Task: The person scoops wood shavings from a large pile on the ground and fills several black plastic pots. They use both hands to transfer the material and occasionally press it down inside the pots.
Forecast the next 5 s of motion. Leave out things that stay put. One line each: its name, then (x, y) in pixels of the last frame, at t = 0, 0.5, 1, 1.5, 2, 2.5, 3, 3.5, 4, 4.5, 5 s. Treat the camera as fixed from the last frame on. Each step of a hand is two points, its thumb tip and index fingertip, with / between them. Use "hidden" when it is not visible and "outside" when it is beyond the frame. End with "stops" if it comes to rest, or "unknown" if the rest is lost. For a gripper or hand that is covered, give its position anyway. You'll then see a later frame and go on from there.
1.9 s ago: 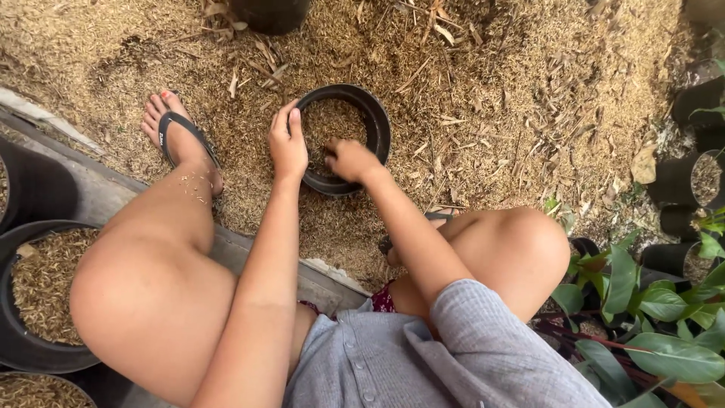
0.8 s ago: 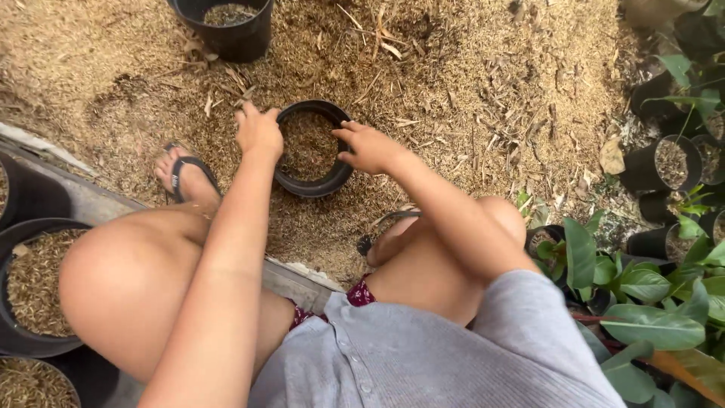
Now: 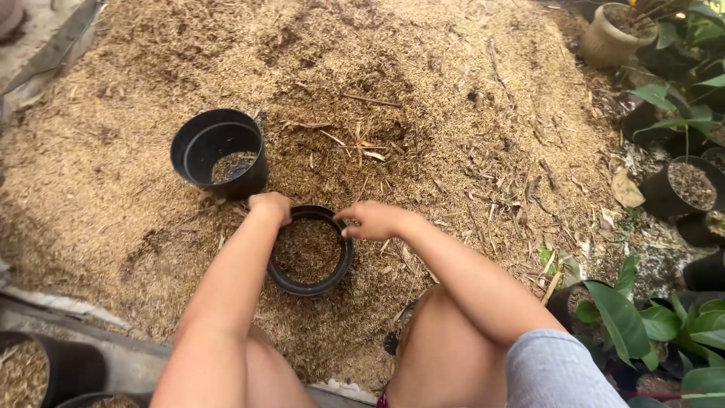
small black plastic pot: (309, 250) (307, 244) (312, 194) (326, 179) (320, 184) (319, 188) (317, 187) (313, 190) (309, 191) (306, 196) (305, 197)
handful of wood shavings: hidden hidden hidden hidden (342, 137) (349, 132) (317, 170) hidden hidden hidden hidden
left hand: (287, 218)/(281, 211) (301, 223)/(299, 202) (283, 161)/(287, 161) (301, 143)/(303, 140) (304, 153)/(302, 146) (302, 155)/(298, 152) (297, 158)/(300, 153) (295, 160)/(297, 156) (296, 160)/(295, 158) (291, 161)/(291, 166) (291, 160)/(291, 165)
right hand: (340, 234)/(335, 221) (313, 251)/(314, 239) (319, 154)/(331, 158) (343, 133)/(349, 112) (336, 159)/(340, 134) (345, 134)/(351, 114) (317, 166)/(313, 150) (306, 193)/(299, 190) (315, 193)/(321, 189) (299, 207)/(292, 188) (285, 220)/(281, 204)

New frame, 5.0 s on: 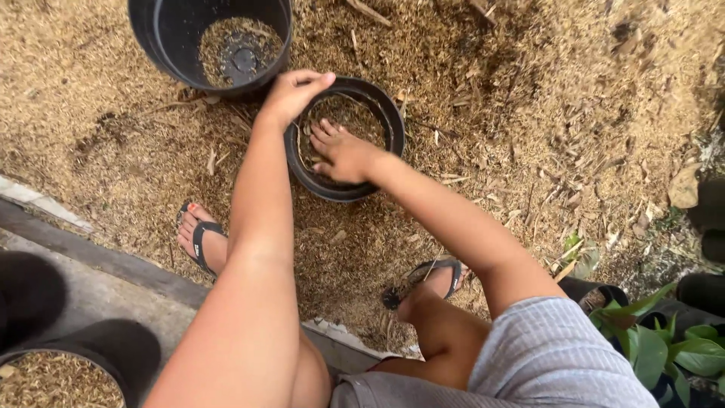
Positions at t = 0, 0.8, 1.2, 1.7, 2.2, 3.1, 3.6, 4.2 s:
left hand: (335, 78)/(330, 79) (343, 81)/(338, 83) (341, 79)/(336, 82) (341, 81)/(335, 80) (336, 77)/(337, 67) (339, 80)/(333, 47) (343, 79)/(334, 50) (343, 77)/(326, 54)
right hand: (311, 169)/(306, 137) (355, 191)/(371, 190) (358, 170)/(345, 138) (342, 134)/(359, 136) (300, 153)/(300, 136) (314, 166)/(296, 136) (316, 161)/(313, 128) (327, 175)/(313, 150)

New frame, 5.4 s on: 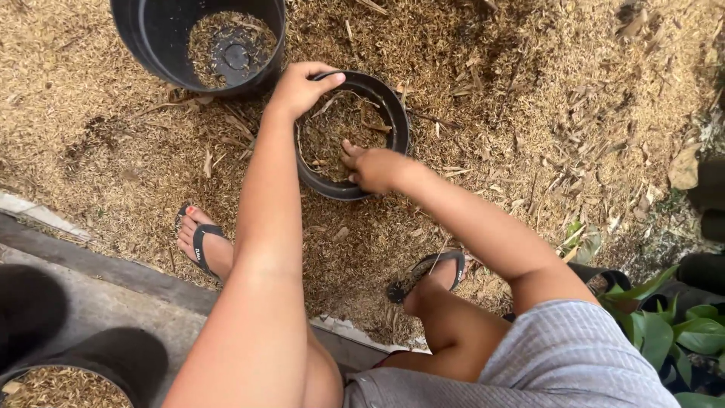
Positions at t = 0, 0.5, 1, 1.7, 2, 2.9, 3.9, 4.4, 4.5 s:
handful of wood shavings: hidden hidden hidden hidden hidden (428, 59) (413, 47) hidden hidden
left hand: (343, 79)/(341, 74) (332, 84)/(331, 76) (334, 84)/(330, 79) (309, 91)/(317, 95) (309, 89)/(320, 95) (306, 90)/(309, 95) stops
right hand: (354, 178)/(338, 159) (342, 136)/(316, 132) (362, 173)/(316, 158) (388, 72)/(415, 52) (379, 90)/(406, 60) (419, 49)/(423, 40) (399, 52)/(400, 21) (413, 37)/(413, 23) (396, 49)/(407, 20)

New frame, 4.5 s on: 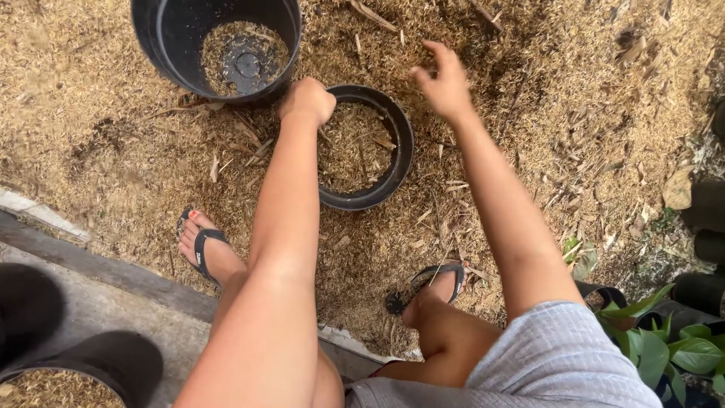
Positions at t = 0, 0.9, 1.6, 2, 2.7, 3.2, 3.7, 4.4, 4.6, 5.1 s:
handful of wood shavings: hidden (390, 81) (438, 54) (443, 64) (368, 134) hidden hidden hidden hidden hidden
small thin twig: hidden hidden hidden hidden hidden hidden hidden (384, 102) (421, 44) hidden
right hand: (412, 70)/(424, 42) (391, 100)/(381, 73) (429, 48)/(436, 34) (437, 45)/(446, 52) (363, 117)/(357, 94) (397, 79)/(381, 67) (377, 158)/(392, 144) (373, 120)/(379, 123) (403, 68)/(407, 50) (366, 172)/(363, 140)

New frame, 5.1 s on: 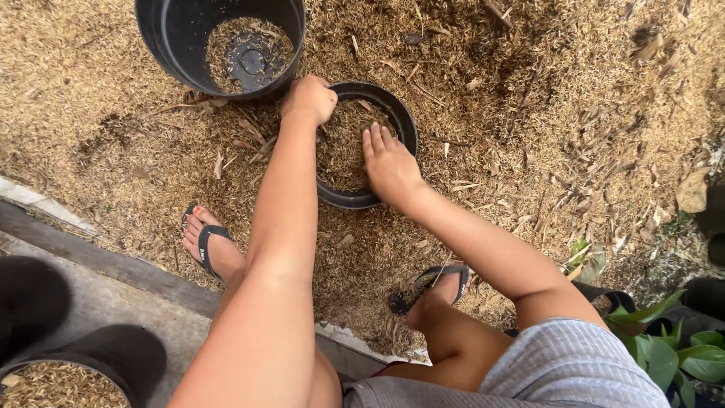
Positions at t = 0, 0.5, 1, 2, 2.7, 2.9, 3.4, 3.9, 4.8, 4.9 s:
left hand: (327, 102)/(336, 100) (349, 96)/(344, 93) (356, 91)/(347, 95) stops
right hand: (370, 167)/(367, 135) (350, 160)/(351, 134) (334, 160)/(328, 131) (353, 196)/(365, 161) (341, 154)/(343, 119) (340, 154)/(342, 129) (359, 166)/(338, 171) (386, 193)/(381, 193) (322, 184)/(312, 161) (323, 160)/(322, 149)

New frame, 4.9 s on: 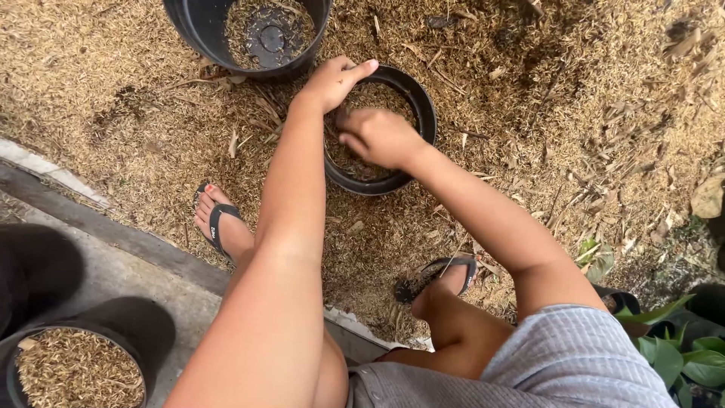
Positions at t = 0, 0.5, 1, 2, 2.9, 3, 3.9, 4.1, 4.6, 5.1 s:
small black plastic pot: (377, 129) (377, 128) (381, 128) (378, 128) (377, 131) (379, 129) (381, 127) (379, 126) (382, 128) (436, 124)
left hand: (378, 64)/(362, 72) (378, 60)/(361, 69) (380, 61)/(366, 77) (380, 61)/(367, 73) (384, 67)/(362, 79) (384, 63)/(362, 75) (382, 57)/(365, 66) (387, 59)/(365, 71) (389, 57)/(366, 68) (446, 49)/(408, 76)
right hand: (340, 138)/(340, 127) (342, 143)/(329, 122) (374, 156)/(373, 163) (351, 150)/(345, 164) (360, 137)/(365, 120) (345, 141)/(346, 119) (368, 151)/(372, 114) (405, 81)/(396, 66) (527, 53)/(595, 11) (541, 55)/(622, 3)

